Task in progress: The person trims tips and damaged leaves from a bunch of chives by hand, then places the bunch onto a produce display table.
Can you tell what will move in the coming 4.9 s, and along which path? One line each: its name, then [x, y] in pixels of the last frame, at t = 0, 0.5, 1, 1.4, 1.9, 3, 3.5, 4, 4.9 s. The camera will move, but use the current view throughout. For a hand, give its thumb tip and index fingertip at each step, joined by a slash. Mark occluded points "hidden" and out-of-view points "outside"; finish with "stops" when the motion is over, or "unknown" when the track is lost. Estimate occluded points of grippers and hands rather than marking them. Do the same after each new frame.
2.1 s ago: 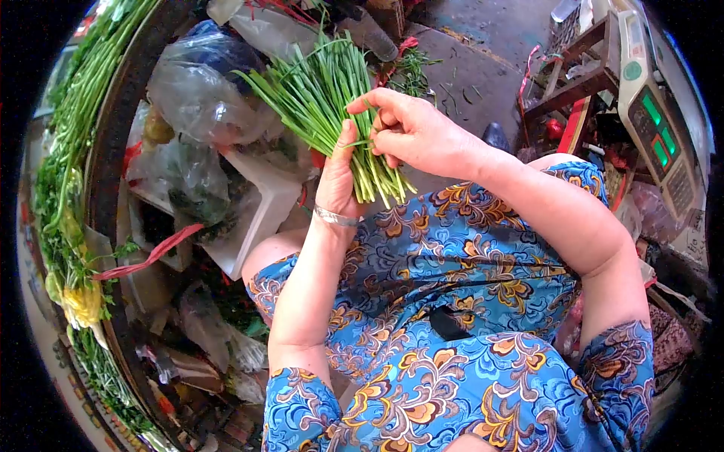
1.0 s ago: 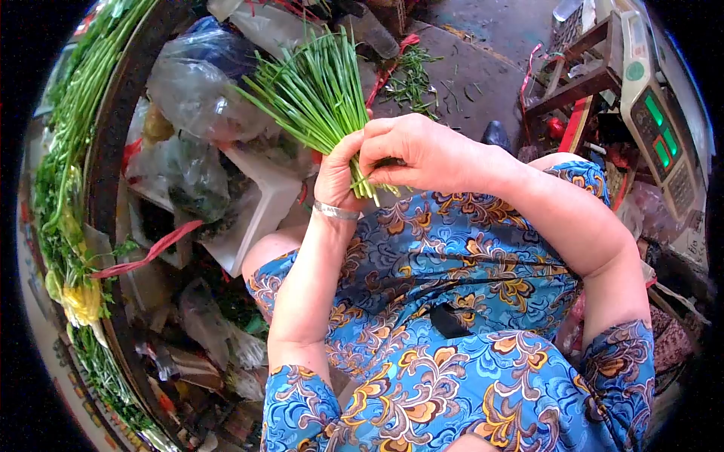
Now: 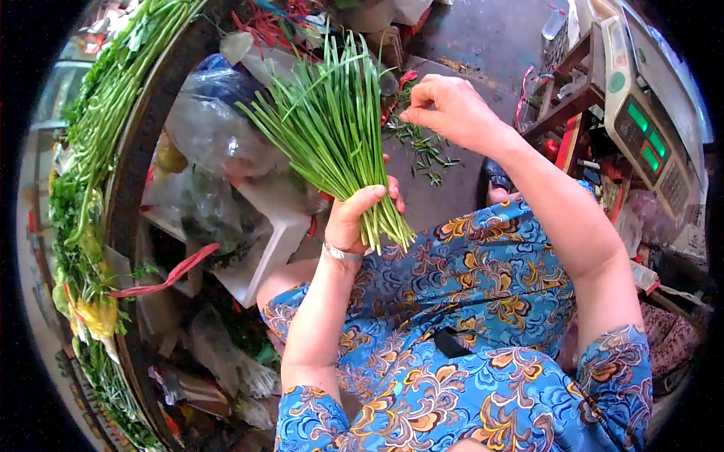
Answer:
bunch of green chives: [342, 141] [349, 137] [353, 139] [362, 136] [360, 143] stops
left hand: [379, 189]/[385, 158] [390, 187]/[391, 169] [393, 187]/[395, 172] [407, 189]/[404, 173] [403, 188]/[403, 176] [400, 186]/[401, 173] [399, 181]/[394, 169] [396, 176]/[393, 169] [398, 182]/[396, 172]
right hand: [411, 115]/[421, 110] [382, 158]/[378, 145] [394, 127]/[399, 122] [369, 173]/[362, 160] [377, 166]/[379, 157] [398, 185]/[404, 191] [385, 177]/[375, 162] [377, 186]/[377, 176] [377, 186]/[373, 179]

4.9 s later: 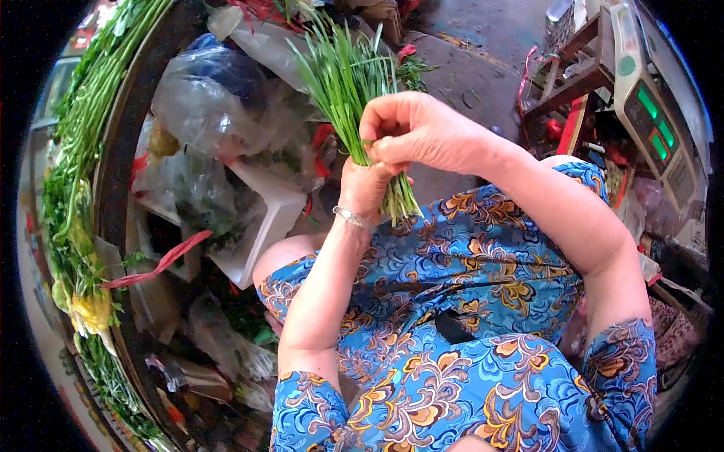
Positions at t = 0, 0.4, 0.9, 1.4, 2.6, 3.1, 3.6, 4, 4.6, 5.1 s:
bunch of green chives: [355, 113] [366, 110] [353, 115] [346, 109] [345, 90] [352, 105] [359, 125] [356, 123] [364, 117] [362, 118]
left hand: [399, 155]/[396, 145] [400, 151]/[397, 145] [393, 160]/[394, 149] [395, 175]/[395, 147] [400, 182]/[396, 145] [361, 198]/[390, 149] [357, 197]/[380, 142] [373, 201]/[394, 149] [359, 170]/[386, 138] [357, 163]/[380, 138]
right hand: [376, 158]/[372, 151] [372, 162]/[358, 148] [407, 99]/[407, 93] [428, 81]/[433, 74] [381, 118]/[361, 100] [395, 104]/[365, 101] [397, 122]/[368, 100] [391, 126]/[363, 101] [383, 128]/[366, 102] [389, 131]/[369, 104]

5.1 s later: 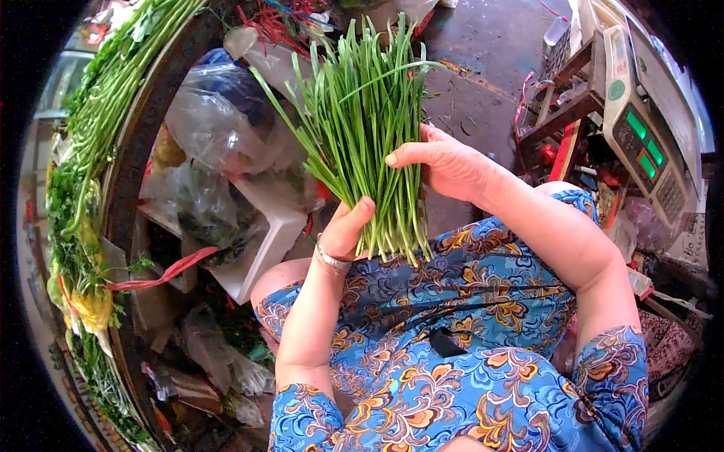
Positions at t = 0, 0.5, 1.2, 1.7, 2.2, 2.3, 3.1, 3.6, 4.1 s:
left hand: [361, 188]/[381, 165] [379, 208]/[397, 176] [376, 206]/[386, 171] [362, 208]/[397, 165] [391, 220]/[410, 186] [389, 220]/[405, 185] [375, 221]/[401, 198] [382, 214]/[400, 194] [383, 211]/[405, 199]
right hand: [391, 160]/[373, 134] [394, 171]/[368, 152] [387, 150]/[367, 137] [388, 163]/[367, 140] [378, 172]/[365, 150] [378, 172]/[364, 146] [380, 173]/[363, 149] [380, 169]/[365, 138] [398, 149]/[389, 131]

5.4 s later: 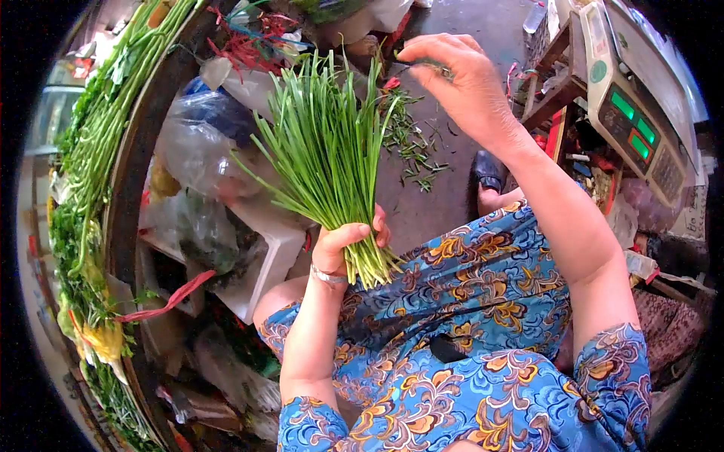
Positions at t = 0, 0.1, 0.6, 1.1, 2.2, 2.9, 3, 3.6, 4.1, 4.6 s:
bunch of green chives: [335, 169] [336, 166] [361, 162] [347, 160] [328, 166] [339, 168] [343, 166] [386, 173] stops
left hand: [363, 229]/[375, 209] [366, 227]/[375, 211] [390, 242]/[398, 217] [377, 233]/[386, 209] [358, 227]/[368, 216] [369, 236]/[379, 212] [373, 238]/[383, 224] [402, 259]/[411, 238] [401, 255]/[410, 234] [405, 255]/[409, 229]
right hand: [415, 67]/[410, 52] [413, 70]/[407, 55] [388, 94]/[397, 83] [395, 76]/[398, 78] [393, 124]/[397, 121] [389, 95]/[394, 92] [396, 80]/[398, 74] [419, 65]/[406, 53] [425, 52]/[425, 49] [453, 18]/[445, 25]

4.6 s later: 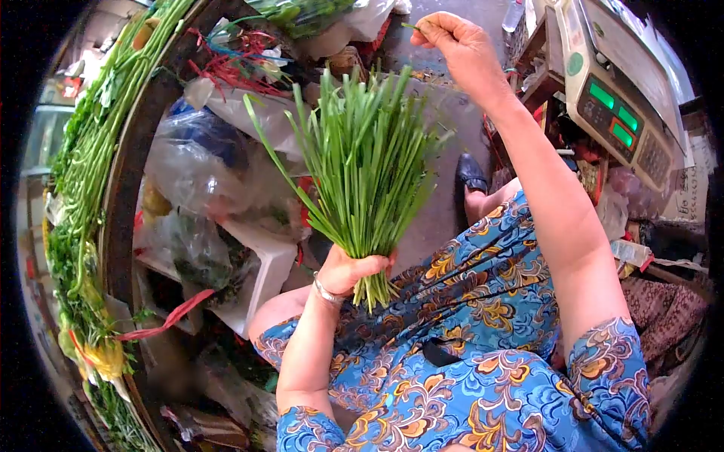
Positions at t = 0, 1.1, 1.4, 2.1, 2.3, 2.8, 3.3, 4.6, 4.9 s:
bunch of green chives: [362, 186] [318, 154] [315, 161] [308, 164] [311, 163] [302, 162] [299, 161] [324, 169] [325, 171]
left hand: [388, 263]/[391, 237] [315, 218]/[292, 186] [288, 215]/[260, 182] [284, 224]/[259, 182] [286, 224]/[262, 182] [281, 227]/[255, 187] [277, 229]/[248, 191] [288, 232]/[268, 187] [290, 231]/[272, 187]
right hand: [421, 26]/[414, 33] [396, 82]/[392, 77] [398, 95]/[389, 92] [352, 157]/[350, 120] [351, 165]/[345, 136] [360, 155]/[359, 148] [394, 79]/[387, 71] [352, 127]/[358, 119] [353, 134]/[360, 124]

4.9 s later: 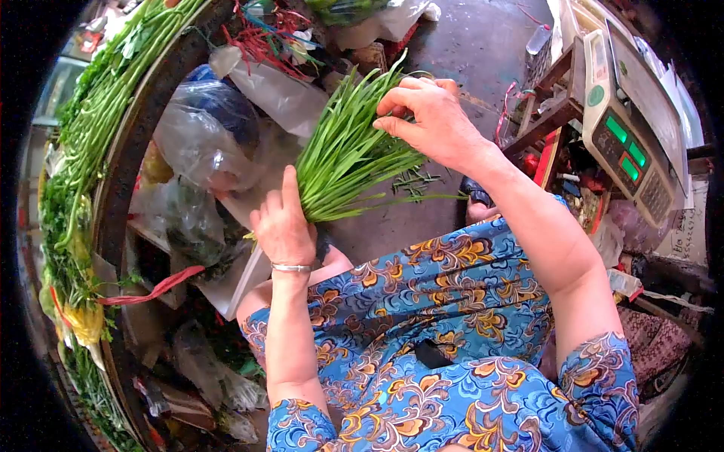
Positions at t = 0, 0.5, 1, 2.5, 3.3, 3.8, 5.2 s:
bunch of green chives: [343, 158] [344, 159] [358, 174] [352, 164] [353, 171] [354, 171] [351, 157]
left hand: [297, 214]/[288, 166] [295, 212]/[289, 166] [302, 205]/[307, 166] [301, 203]/[302, 163] [304, 211]/[305, 165] [304, 209]/[307, 166] [296, 205]/[286, 164]
right hand: [382, 125]/[390, 117] [391, 125]/[390, 116] [384, 125]/[384, 130] [390, 145]/[383, 139] [379, 166]/[377, 159] [373, 164]/[380, 162] [453, 75]/[453, 71]

